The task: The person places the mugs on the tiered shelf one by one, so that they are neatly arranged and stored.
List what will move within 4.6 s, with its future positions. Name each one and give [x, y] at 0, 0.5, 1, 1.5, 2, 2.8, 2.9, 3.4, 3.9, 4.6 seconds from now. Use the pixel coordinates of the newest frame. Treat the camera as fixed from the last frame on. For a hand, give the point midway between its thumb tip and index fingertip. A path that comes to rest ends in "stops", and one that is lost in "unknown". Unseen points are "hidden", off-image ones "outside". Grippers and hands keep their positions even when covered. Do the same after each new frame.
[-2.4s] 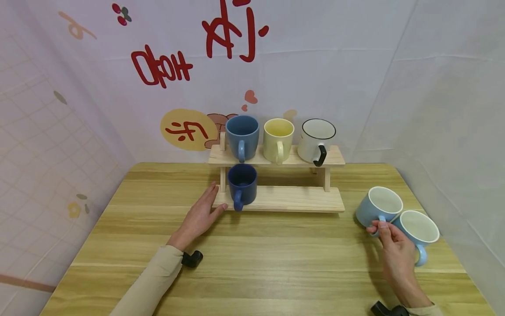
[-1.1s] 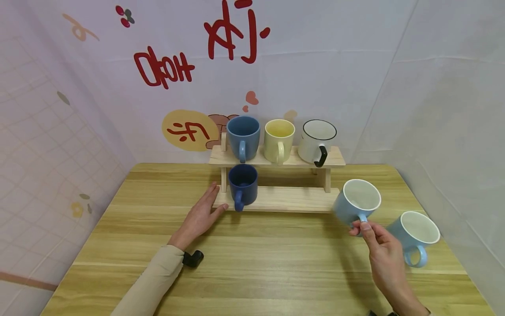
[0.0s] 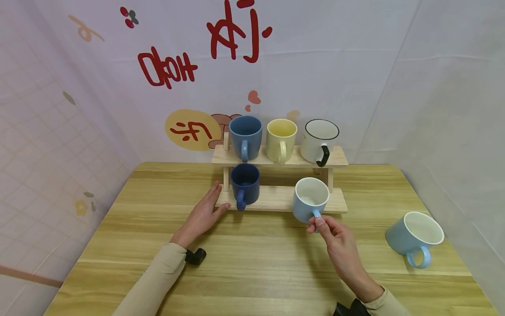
light blue mug with white interior: [310, 200] [297, 195] [287, 192] [282, 189] [280, 187] [278, 184] stops
right hand: [314, 222] [299, 218] [289, 211] [282, 208] [279, 205] [277, 201] [277, 200] [276, 200] [286, 203] [340, 209]

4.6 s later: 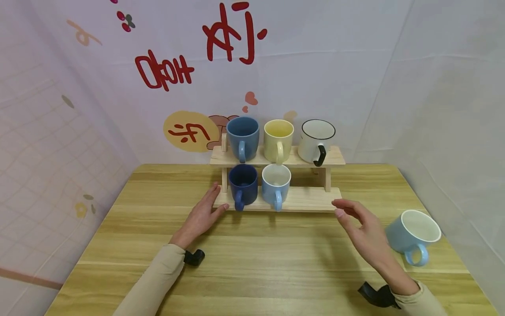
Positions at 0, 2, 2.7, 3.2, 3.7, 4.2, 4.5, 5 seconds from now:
wide light blue mug with white interior: [413, 233] [413, 233] [411, 232] [413, 229] [410, 222] [396, 215] [382, 210] [359, 203]

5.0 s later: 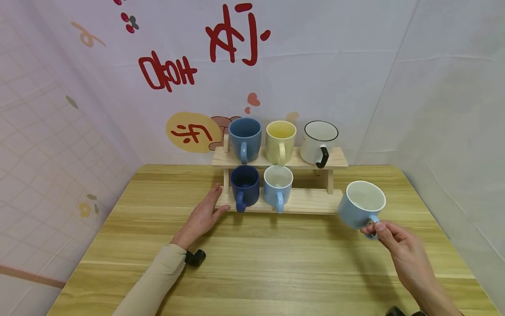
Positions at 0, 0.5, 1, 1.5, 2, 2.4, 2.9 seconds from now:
wide light blue mug with white interior: [361, 205] [341, 202] [326, 199] [317, 196] [313, 191] [313, 188] [313, 186]
right hand: [374, 230] [352, 225] [335, 219] [324, 214] [319, 207] [318, 203] [318, 203]

